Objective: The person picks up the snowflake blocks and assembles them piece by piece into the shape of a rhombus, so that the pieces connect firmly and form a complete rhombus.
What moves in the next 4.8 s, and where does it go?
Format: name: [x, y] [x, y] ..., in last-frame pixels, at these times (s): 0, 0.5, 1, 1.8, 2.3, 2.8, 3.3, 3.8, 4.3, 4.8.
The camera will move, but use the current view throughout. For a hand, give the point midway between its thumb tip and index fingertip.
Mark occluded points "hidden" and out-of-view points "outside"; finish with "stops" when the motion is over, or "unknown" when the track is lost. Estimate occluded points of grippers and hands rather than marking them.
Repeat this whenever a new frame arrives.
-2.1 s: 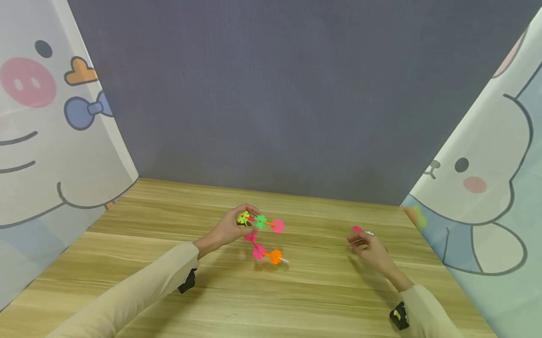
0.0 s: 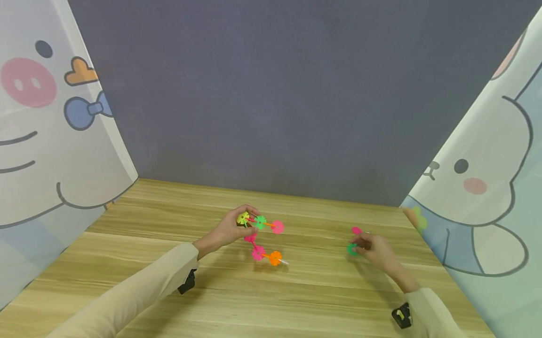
dark green snowflake block: [352, 249] [318, 242] [297, 235] [289, 231] [288, 231] [289, 229] [287, 227] stops
right hand: [355, 251] [320, 247] [298, 239] [290, 236] [290, 236] [287, 234] [284, 231] stops

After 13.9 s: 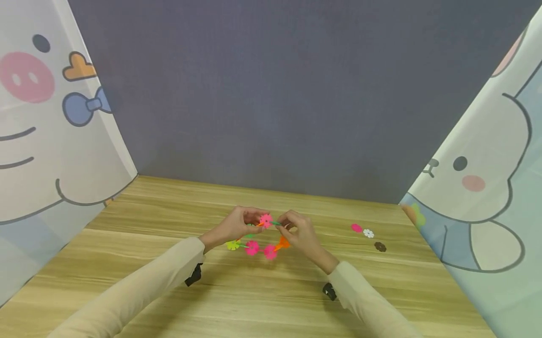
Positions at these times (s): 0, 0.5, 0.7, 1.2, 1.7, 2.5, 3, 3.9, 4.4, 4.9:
pink snowflake block: [357, 228] [357, 228] [357, 228] [357, 228] [357, 227] [352, 223] [323, 225] [287, 228] stops
right hand: [275, 230] [308, 229] [326, 228] [354, 228] [356, 231] [354, 224] [326, 226] [288, 228] stops

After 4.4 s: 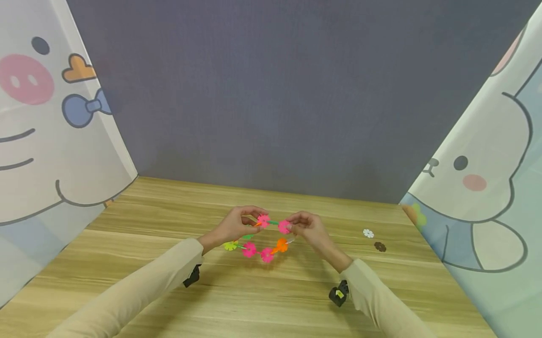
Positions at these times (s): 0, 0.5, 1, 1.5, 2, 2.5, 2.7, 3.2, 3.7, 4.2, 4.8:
right hand: [287, 227] [285, 227] [282, 227] [281, 228] [280, 228] [280, 228] [280, 226] [279, 223] [309, 226] [350, 229] [370, 235]

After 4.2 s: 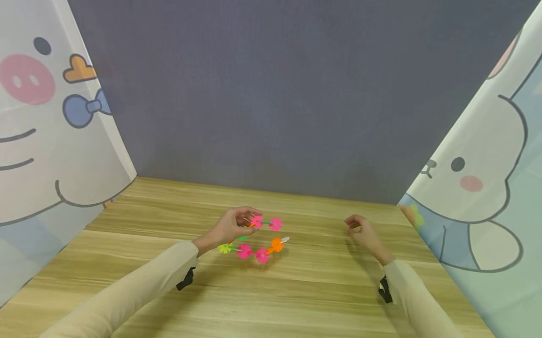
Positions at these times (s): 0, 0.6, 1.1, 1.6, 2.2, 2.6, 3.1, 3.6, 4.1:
white snowflake block: [367, 233] [366, 232] [367, 233] [368, 233] [353, 223] [328, 225] [300, 226] [289, 225] [289, 224]
right hand: [350, 229] [369, 235] [371, 238] [372, 237] [358, 225] [333, 228] [303, 230] [292, 230] [291, 229]

